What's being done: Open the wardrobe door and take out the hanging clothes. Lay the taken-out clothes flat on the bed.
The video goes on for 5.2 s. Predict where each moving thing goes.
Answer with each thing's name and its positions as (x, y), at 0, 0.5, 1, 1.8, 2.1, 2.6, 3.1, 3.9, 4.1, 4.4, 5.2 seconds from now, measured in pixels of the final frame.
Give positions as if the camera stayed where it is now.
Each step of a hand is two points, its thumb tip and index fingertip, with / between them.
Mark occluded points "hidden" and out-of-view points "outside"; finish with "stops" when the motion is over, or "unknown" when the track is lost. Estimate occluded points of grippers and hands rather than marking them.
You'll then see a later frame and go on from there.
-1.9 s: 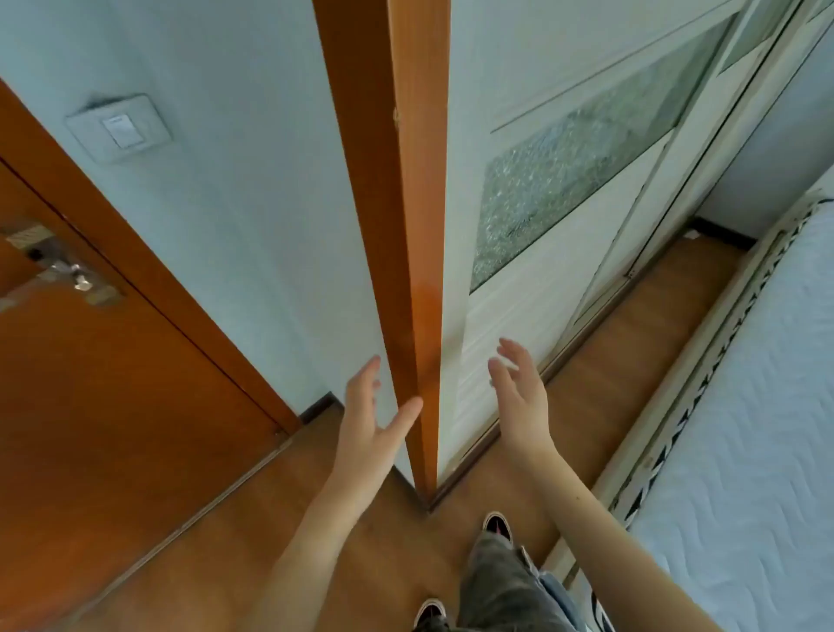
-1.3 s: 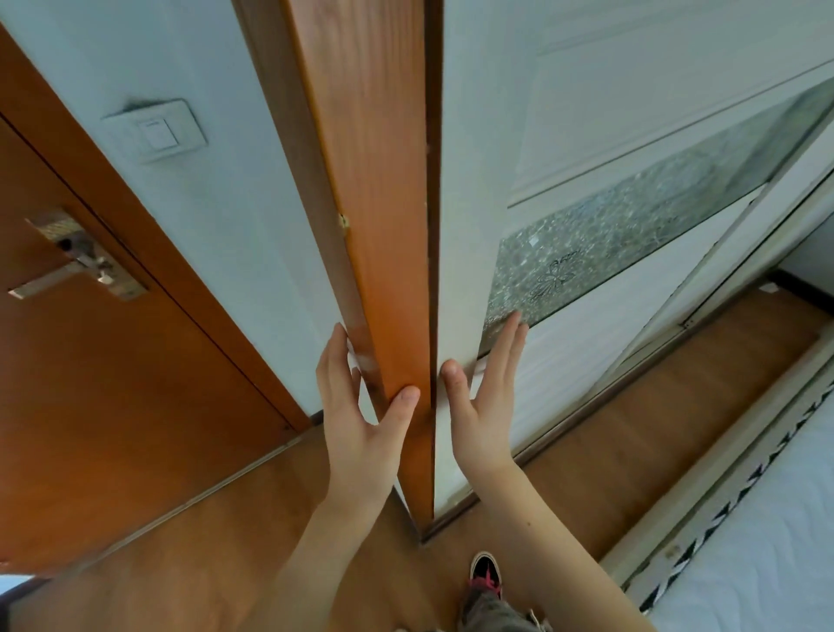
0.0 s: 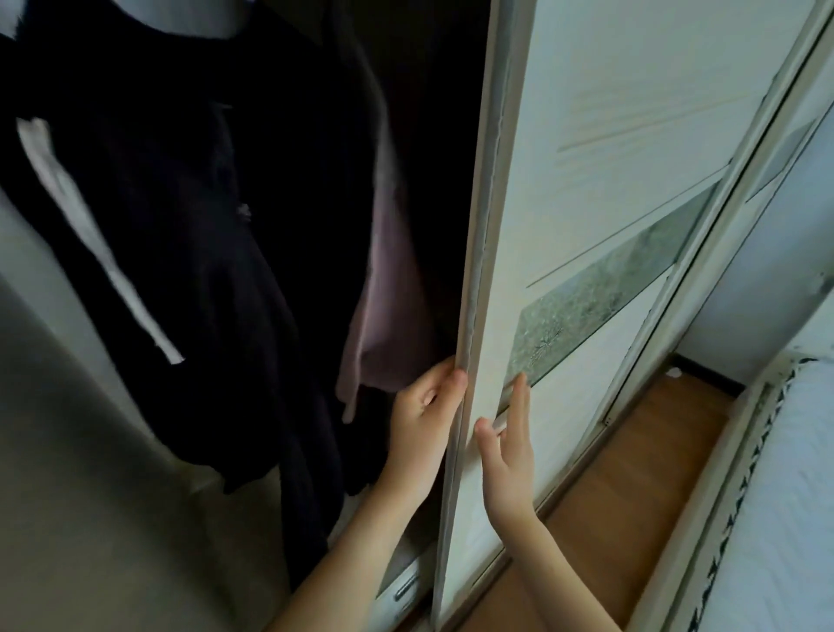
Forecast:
white sliding wardrobe door: (606, 287) (682, 235) (715, 218) (661, 282) (661, 282) (661, 282) (661, 282) (661, 282) (661, 282) (661, 282) hidden
black trousers on purple hanger: (169, 287) (169, 287) (169, 287) (169, 287) (169, 287) (193, 288) (174, 356) outside (316, 631) outside hidden
black Li-Ning T-shirt on blue hanger: (306, 222) (306, 222) (306, 222) (306, 222) (306, 222) (288, 208) (275, 284) outside outside outside hidden
left hand: (457, 374)/(473, 352) (558, 303)/(567, 298) (612, 266)/(620, 283) (467, 154)/(479, 145) outside outside outside outside outside unknown
right hand: (480, 417)/(523, 375) (571, 339)/(599, 311) (613, 303)/(633, 284) (484, 176)/(474, 164) outside outside outside outside outside unknown

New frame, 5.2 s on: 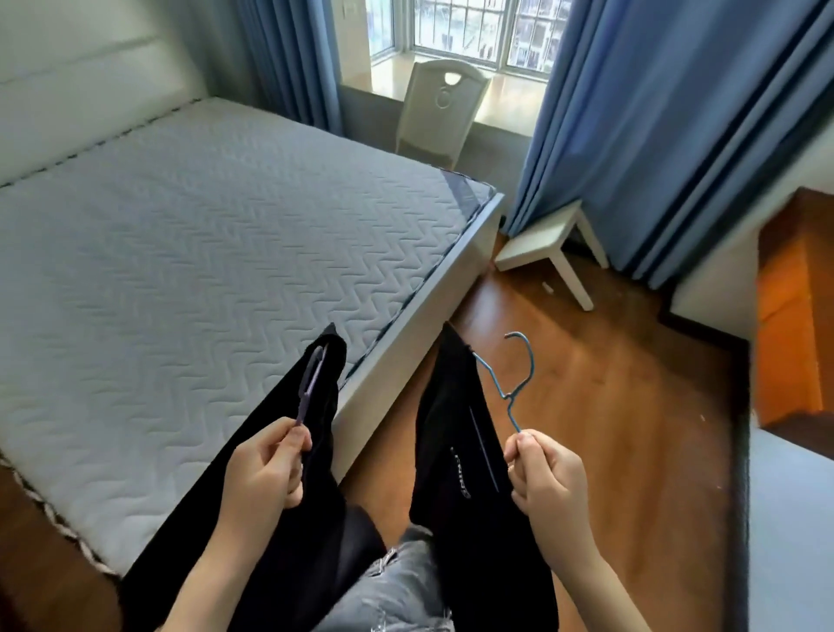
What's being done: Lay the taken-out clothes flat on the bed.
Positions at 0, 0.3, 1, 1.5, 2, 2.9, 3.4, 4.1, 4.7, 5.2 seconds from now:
black trousers on purple hanger: (287, 534) (377, 379) (505, 198) (479, 141) (419, 130) (369, 235) (377, 219) (415, 196) stops
black Li-Ning T-shirt on blue hanger: (476, 508) (535, 358) (590, 199) (564, 137) (486, 116) (420, 180) (426, 165) (502, 123) (510, 168) (411, 222)
left hand: (300, 431)/(301, 460) (405, 267)/(407, 283) (522, 102)/(528, 108) (478, 47)/(485, 50) (390, 48)/(395, 49) (339, 182)/(340, 186) (344, 159)/(344, 164) (438, 143)/(438, 151) (431, 202)/(433, 206) (323, 234)/(325, 247)
right hand: (521, 440)/(513, 473) (597, 286)/(589, 308) (629, 123)/(630, 121) (575, 72)/(571, 70) (484, 59)/(484, 56) (376, 168)/(373, 168) (386, 150)/(386, 146) (508, 81)/(509, 78) (505, 106)/(510, 102) (383, 158)/(381, 154)

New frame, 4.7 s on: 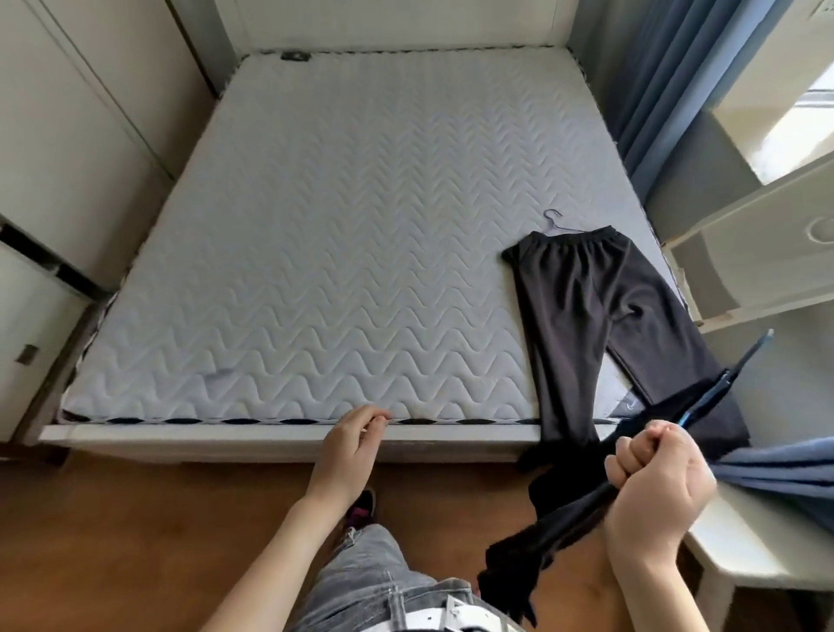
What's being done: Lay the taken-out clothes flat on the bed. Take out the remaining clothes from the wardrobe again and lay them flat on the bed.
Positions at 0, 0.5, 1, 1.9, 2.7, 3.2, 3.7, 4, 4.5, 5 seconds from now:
black Li-Ning T-shirt on blue hanger: (599, 502) (428, 381) (442, 343) (423, 311) (411, 299) (411, 299) hidden hidden hidden hidden
left hand: (381, 418)/(395, 419) (319, 306)/(327, 314) (350, 292)/(350, 285) (347, 294)/(349, 284) (327, 262)/(332, 260) (139, 409)/(156, 403) outside outside outside outside
right hand: (661, 435)/(657, 451) (455, 288)/(444, 285) (417, 264)/(407, 264) (409, 224)/(403, 232) (372, 244)/(364, 247) (242, 354)/(229, 370) outside outside outside outside

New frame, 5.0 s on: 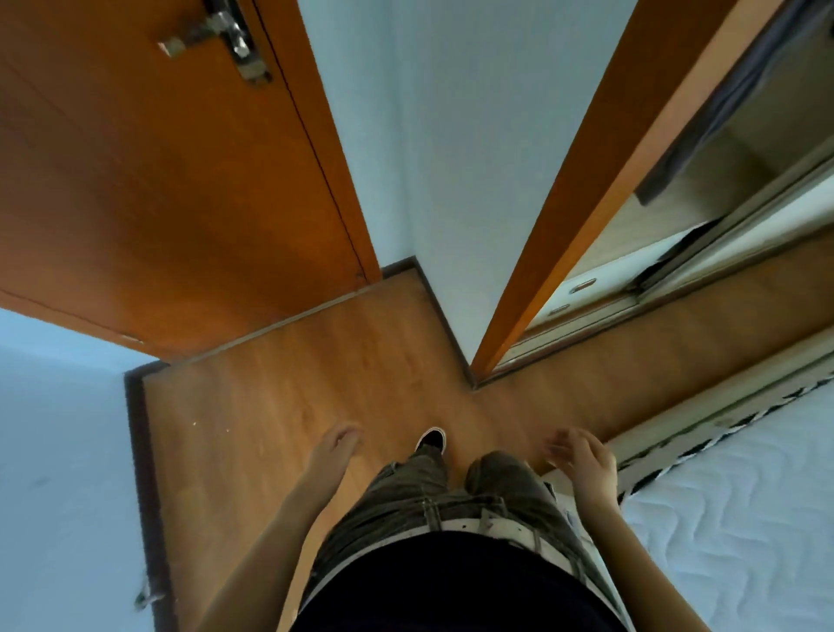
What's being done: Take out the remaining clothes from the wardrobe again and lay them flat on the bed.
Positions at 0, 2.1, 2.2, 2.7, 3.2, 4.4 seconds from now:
mauve T-shirt on blue hanger: (723, 104) (723, 104) (723, 104) outside outside (601, 179)
left hand: (358, 428)/(371, 434) outside outside outside outside outside
right hand: (574, 436)/(555, 437) outside outside outside outside outside

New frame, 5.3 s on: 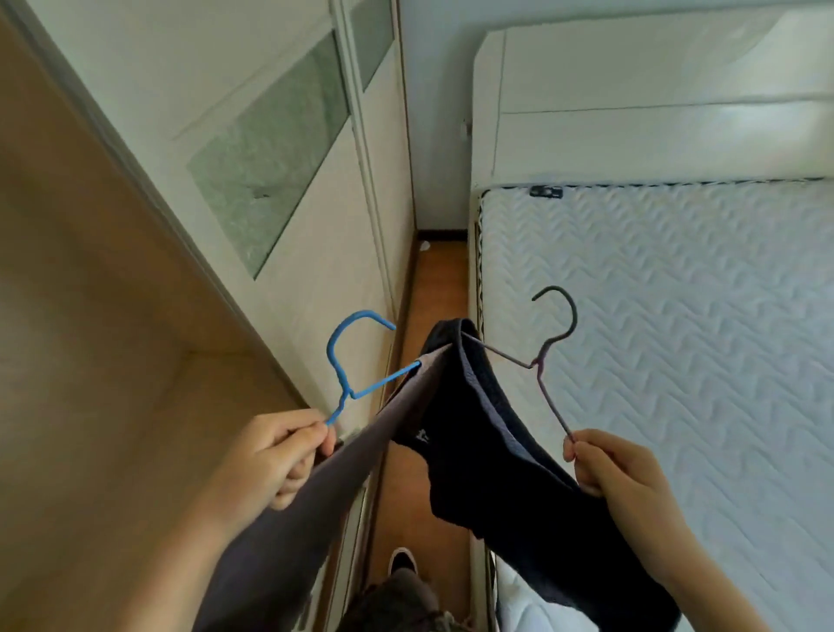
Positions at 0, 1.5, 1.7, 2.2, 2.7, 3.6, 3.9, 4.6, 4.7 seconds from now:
mauve T-shirt on blue hanger: (300, 528) hidden hidden outside (787, 630) (738, 571) (769, 586) stops
black printed shorts on purple hanger: (528, 495) hidden hidden hidden outside outside outside (599, 419) (572, 398)

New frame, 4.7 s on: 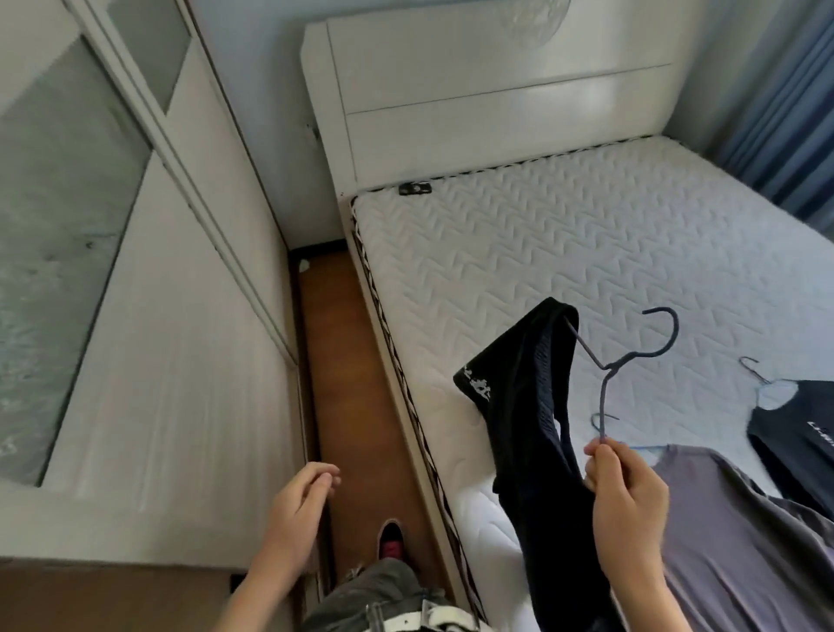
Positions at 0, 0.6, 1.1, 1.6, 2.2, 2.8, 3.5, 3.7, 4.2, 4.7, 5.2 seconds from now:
black printed shorts on purple hanger: (537, 463) (481, 356) (495, 273) (491, 286) (409, 316) (507, 387) (538, 388) (536, 390) (521, 344) stops
left hand: (328, 476)/(347, 478) (355, 282)/(366, 285) (389, 197)/(397, 201) (461, 182)/(461, 186) (489, 224)/(502, 237) (507, 295)/(518, 294) (507, 295)/(521, 293) (506, 297)/(520, 294) (515, 265)/(517, 269) (429, 242)/(429, 241) (449, 267)/(445, 273)
right hand: (599, 449)/(580, 461) (507, 317)/(494, 321) (520, 224)/(507, 220) (489, 236)/(478, 231) (448, 240)/(450, 230) (549, 311)/(547, 309) (587, 307)/(583, 313) (584, 310)/(593, 318) (544, 291)/(542, 285) (385, 298)/(387, 288) (337, 354)/(348, 349)

